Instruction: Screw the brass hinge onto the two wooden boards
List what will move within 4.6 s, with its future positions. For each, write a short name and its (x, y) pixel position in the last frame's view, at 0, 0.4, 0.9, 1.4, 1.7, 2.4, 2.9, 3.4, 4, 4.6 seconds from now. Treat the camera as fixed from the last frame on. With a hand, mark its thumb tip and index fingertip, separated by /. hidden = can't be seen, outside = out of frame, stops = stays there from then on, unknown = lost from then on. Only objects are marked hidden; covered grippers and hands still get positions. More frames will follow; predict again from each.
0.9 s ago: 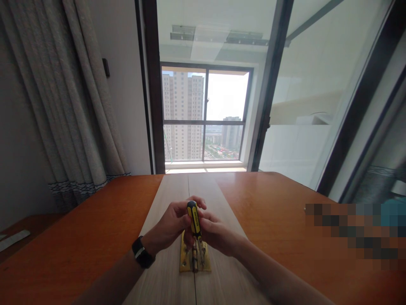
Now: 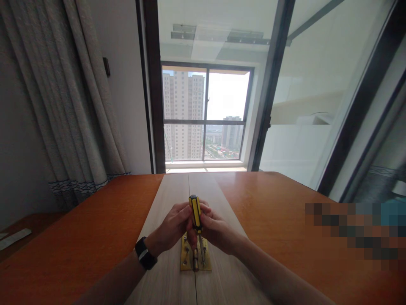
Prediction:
left hand: (192, 207)/(206, 215) (193, 217)/(205, 219) (194, 218)/(205, 216) (193, 217)/(203, 219) (192, 210)/(205, 215) (193, 213)/(206, 215) (194, 212)/(205, 217) (194, 221)/(203, 219) (191, 212)/(204, 216) (192, 218)/(203, 218)
right hand: (201, 216)/(190, 221) (203, 220)/(191, 225) (202, 221)/(191, 226) (203, 222)/(191, 228) (202, 217)/(193, 224) (202, 222)/(191, 226) (204, 218)/(191, 230) (204, 232)/(192, 236) (202, 217)/(192, 233) (202, 224)/(192, 233)

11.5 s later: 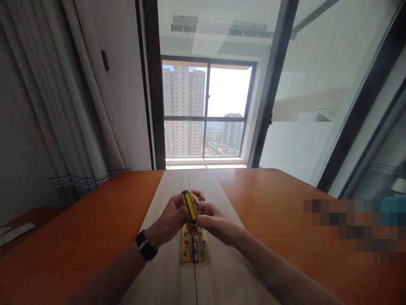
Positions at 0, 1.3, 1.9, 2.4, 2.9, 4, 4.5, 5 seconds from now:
left hand: (187, 209)/(199, 208) (188, 204)/(200, 207) (189, 198)/(201, 206) (192, 204)/(203, 208) (194, 202)/(204, 207) (193, 202)/(206, 205) (192, 200)/(207, 202) (192, 199)/(205, 196)
right hand: (196, 222)/(190, 223) (199, 225)/(188, 222) (199, 217)/(188, 224) (199, 213)/(190, 221) (202, 213)/(190, 221) (199, 221)/(189, 218) (200, 210)/(192, 218) (201, 212)/(193, 225)

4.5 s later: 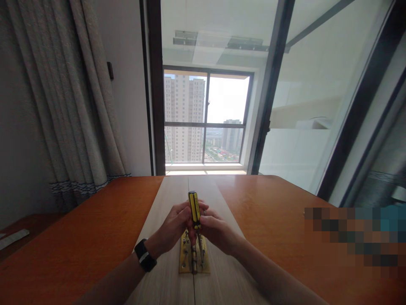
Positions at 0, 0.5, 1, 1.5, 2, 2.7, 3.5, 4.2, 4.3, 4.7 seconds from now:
yellow and black screwdriver: (196, 217) (197, 217) (197, 217) (195, 217) (197, 216) (198, 213) (215, 196) (213, 198) stops
left hand: (191, 207)/(206, 209) (192, 207)/(205, 203) (196, 213)/(204, 213) (191, 207)/(205, 208) (189, 204)/(203, 202) (192, 203)/(202, 202) (213, 290)/(215, 275) (219, 293)/(205, 270) (220, 295)/(204, 270) (213, 288)/(206, 276)
right hand: (199, 218)/(191, 226) (200, 220)/(193, 234) (198, 228)/(191, 230) (199, 218)/(190, 229) (199, 217)/(192, 227) (201, 213)/(193, 222) (216, 192)/(210, 198) (215, 193)/(207, 199) stops

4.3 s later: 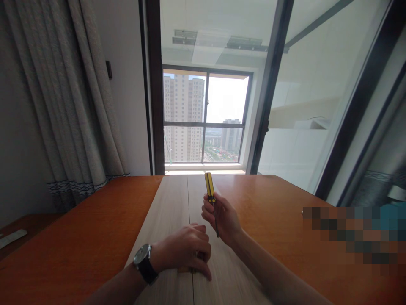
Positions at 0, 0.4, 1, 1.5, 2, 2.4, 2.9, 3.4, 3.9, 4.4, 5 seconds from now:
left hand: (218, 294)/(203, 269) (212, 286)/(205, 275) (197, 268)/(203, 269) (197, 266)/(203, 267) (199, 265)/(202, 263) (209, 254)/(201, 249) (195, 220)/(192, 220) (197, 219)/(196, 220) (201, 225)/(203, 224) (199, 211)/(201, 213) (195, 225)/(196, 227)

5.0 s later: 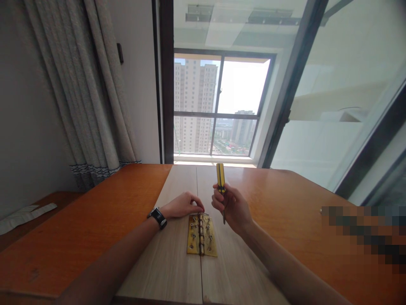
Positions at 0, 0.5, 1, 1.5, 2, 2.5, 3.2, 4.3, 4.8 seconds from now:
yellow and black screwdriver: (221, 187) (222, 188) (222, 187) (222, 186) (214, 190) (208, 198) stops
right hand: (224, 184)/(216, 187) (223, 183)/(216, 188) (223, 183)/(216, 187) (223, 182)/(215, 186) (212, 187)/(208, 191) (206, 197)/(208, 207) (206, 200)/(207, 211) (205, 200)/(203, 207) (205, 200)/(205, 208)

